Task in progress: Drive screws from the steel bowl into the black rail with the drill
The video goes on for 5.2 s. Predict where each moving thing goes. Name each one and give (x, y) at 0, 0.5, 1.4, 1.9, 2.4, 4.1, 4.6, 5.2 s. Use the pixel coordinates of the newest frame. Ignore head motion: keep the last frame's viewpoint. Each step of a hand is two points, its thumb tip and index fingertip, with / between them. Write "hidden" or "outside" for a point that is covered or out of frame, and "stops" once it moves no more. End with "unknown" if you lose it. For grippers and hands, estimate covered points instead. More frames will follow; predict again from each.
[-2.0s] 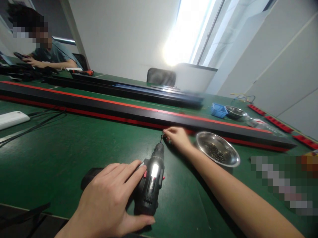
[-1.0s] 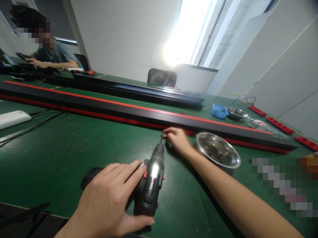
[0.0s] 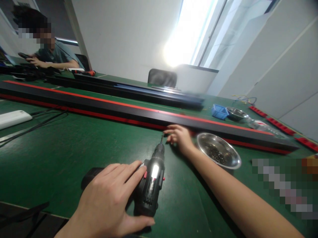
left hand: (148, 217)/(145, 170) (149, 218)/(145, 170) (149, 217)/(145, 169) (149, 216)/(146, 169) (150, 219)/(145, 170) (141, 210)/(144, 167) (141, 215)/(143, 170) (144, 215)/(145, 172)
right hand: (172, 133)/(168, 128) (172, 133)/(167, 129) (184, 120)/(168, 123) (185, 121)/(167, 125) (164, 132)/(162, 135) (214, 143)/(214, 141) (168, 129)/(166, 131) (165, 133)/(163, 132)

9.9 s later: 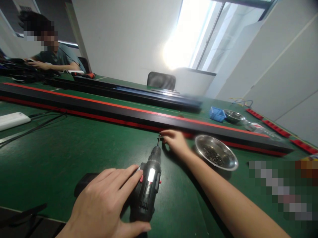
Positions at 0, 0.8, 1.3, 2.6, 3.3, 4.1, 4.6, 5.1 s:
black cordless drill: (147, 186) (148, 173) (149, 165) (146, 183) stops
left hand: (143, 220)/(141, 174) (147, 207)/(145, 162) (147, 195)/(147, 155) (144, 220)/(141, 169) stops
right hand: (166, 139)/(159, 134) (177, 134)/(175, 138) (204, 148)/(204, 151) (160, 132)/(160, 133) (162, 132)/(159, 136) (164, 133)/(162, 131) (167, 127)/(164, 132) (166, 133)/(163, 131)

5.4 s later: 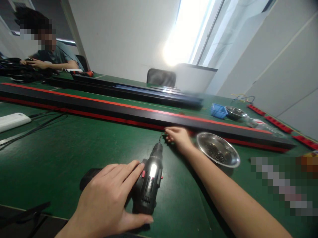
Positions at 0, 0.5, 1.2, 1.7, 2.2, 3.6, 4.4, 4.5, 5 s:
black cordless drill: (149, 180) (148, 180) (150, 167) (151, 164) (149, 175) stops
left hand: (148, 213)/(144, 167) (148, 214)/(144, 167) (150, 196)/(147, 156) (148, 191)/(149, 152) (146, 207)/(145, 162) (150, 208)/(145, 163) stops
right hand: (165, 130)/(164, 130) (166, 126)/(161, 130) (186, 126)/(187, 135) (206, 151)/(207, 151) (209, 145)/(208, 145) (161, 129)/(159, 130) (162, 128)/(161, 132) (161, 129)/(160, 132) (162, 131)/(159, 131)

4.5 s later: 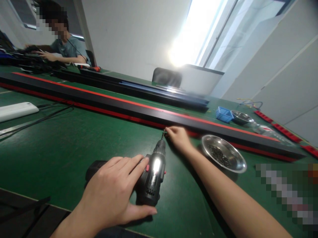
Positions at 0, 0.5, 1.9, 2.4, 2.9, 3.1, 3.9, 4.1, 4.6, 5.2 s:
black cordless drill: (153, 174) (152, 174) (155, 162) (153, 161) (152, 172) (152, 172) (152, 174) (152, 178) stops
left hand: (152, 208)/(149, 161) (152, 206)/(148, 161) (153, 190)/(153, 151) (151, 188)/(152, 150) (148, 202)/(146, 160) (148, 201)/(147, 160) (150, 206)/(147, 163) (150, 212)/(147, 165) stops
right hand: (166, 128)/(164, 131) (166, 131)/(162, 130) (208, 134)/(213, 139) (210, 150)/(217, 152) (210, 148)/(214, 148) (214, 149)/(215, 151) (167, 125)/(167, 126) (167, 129)/(168, 130) (166, 130)/(166, 131) (168, 130)/(168, 129)

